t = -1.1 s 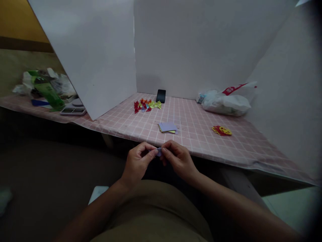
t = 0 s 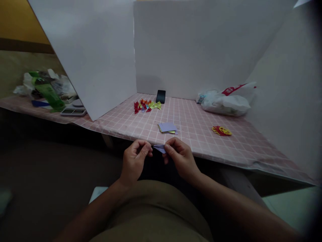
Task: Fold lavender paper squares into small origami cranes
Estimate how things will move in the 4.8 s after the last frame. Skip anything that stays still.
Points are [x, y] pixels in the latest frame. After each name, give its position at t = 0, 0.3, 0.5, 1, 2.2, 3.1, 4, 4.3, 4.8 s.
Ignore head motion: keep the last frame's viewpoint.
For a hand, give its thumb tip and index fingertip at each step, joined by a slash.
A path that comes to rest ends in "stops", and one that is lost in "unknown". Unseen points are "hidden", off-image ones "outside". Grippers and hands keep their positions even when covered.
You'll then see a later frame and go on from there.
partly folded lavender origami paper: [160, 149] [160, 148] [160, 148] [158, 147] [155, 150] [155, 147] [175, 137] stops
left hand: [151, 144]/[151, 149] [163, 150]/[161, 153] [162, 148]/[160, 156] [153, 143]/[155, 147] [152, 143]/[153, 149] [161, 143]/[159, 148] [176, 134]/[174, 138] [175, 136]/[173, 139] [175, 137]/[170, 137]
right hand: [164, 145]/[166, 151] [164, 145]/[166, 150] [163, 146]/[165, 150] [160, 146]/[164, 150] [158, 152]/[160, 155] [160, 147]/[162, 153] [178, 134]/[181, 141] [181, 133]/[178, 141] [175, 139]/[176, 143]

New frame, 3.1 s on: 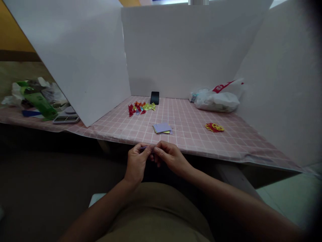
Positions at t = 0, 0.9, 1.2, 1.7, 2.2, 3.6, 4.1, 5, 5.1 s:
partly folded lavender origami paper: [149, 149] [168, 137] [168, 137] [167, 138] [167, 139] [167, 139] [167, 142] stops
left hand: [154, 145]/[153, 150] [168, 135]/[167, 138] [168, 137]/[166, 140] [167, 137]/[163, 138] [166, 140]/[167, 142] [167, 142]/[165, 142] [168, 142]/[166, 143] [165, 143]/[166, 149] [166, 143]/[166, 149]
right hand: [154, 148]/[156, 155] [170, 134]/[174, 141] [173, 133]/[171, 141] [168, 140]/[169, 143] [168, 141]/[170, 143] [168, 141]/[169, 146] [169, 138]/[168, 145] [165, 142]/[167, 143] [166, 142]/[169, 146]

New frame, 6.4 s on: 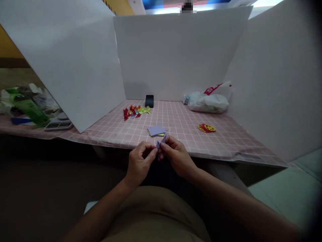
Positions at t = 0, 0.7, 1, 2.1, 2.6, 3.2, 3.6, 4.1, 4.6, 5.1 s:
partly folded lavender origami paper: [160, 143] [159, 150] [159, 149] [157, 150] [155, 146] [156, 147] [156, 146] [155, 148] [155, 153] [154, 152]
left hand: [157, 149]/[157, 151] [156, 152]/[156, 154] [159, 151]/[159, 151] [159, 152]/[158, 157] [155, 148]/[153, 157] [155, 150]/[154, 150] [156, 152]/[156, 150] [156, 151]/[155, 149] [154, 152]/[153, 151] [152, 149]/[153, 148]
right hand: [159, 143]/[162, 148] [159, 147]/[161, 152] [159, 146]/[162, 152] [156, 147]/[159, 155] [155, 149]/[154, 152] [156, 151]/[159, 155] [157, 150]/[159, 155] [156, 151]/[156, 151] [157, 152]/[157, 151] [159, 152]/[157, 157]

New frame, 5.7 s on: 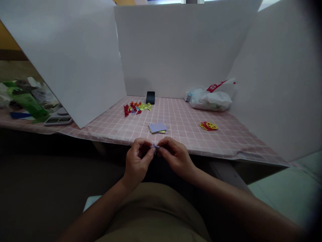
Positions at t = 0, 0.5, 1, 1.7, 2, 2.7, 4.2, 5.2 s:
left hand: [154, 149]/[151, 146] [157, 149]/[156, 150] [160, 151]/[158, 150] [154, 147]/[155, 149] [155, 148]/[155, 151] [155, 150]/[156, 154] [155, 149]/[155, 150] [157, 153]/[155, 153]

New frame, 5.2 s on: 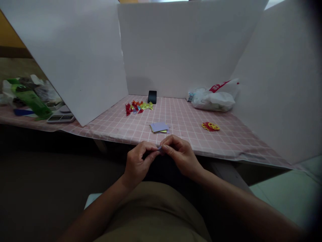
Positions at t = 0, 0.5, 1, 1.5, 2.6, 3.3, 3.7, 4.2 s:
left hand: [159, 152]/[157, 153] [159, 151]/[158, 156] [158, 152]/[156, 159] [161, 153]/[157, 159] [158, 146]/[156, 154] [156, 147]/[155, 154] [161, 153]/[160, 156] [162, 155]/[158, 161]
right hand: [161, 145]/[164, 151] [160, 148]/[163, 153] [160, 145]/[161, 152] [159, 148]/[164, 157] [156, 150]/[159, 156] [156, 152]/[160, 160] [156, 149]/[163, 157] [158, 149]/[164, 158]

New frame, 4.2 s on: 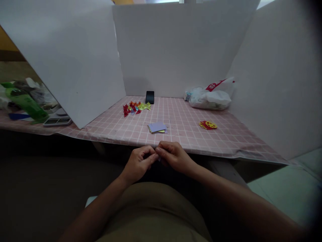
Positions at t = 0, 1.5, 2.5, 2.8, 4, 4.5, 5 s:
partly folded lavender origami paper: [158, 155] [154, 148] [154, 149] [154, 149] [154, 151] stops
left hand: [159, 155]/[155, 161] [154, 148]/[151, 151] [152, 148]/[152, 150] [156, 150]/[155, 151] [154, 152]/[153, 151] stops
right hand: [155, 149]/[162, 158] [154, 149]/[155, 153] [155, 151]/[155, 152] [156, 152]/[157, 155] stops

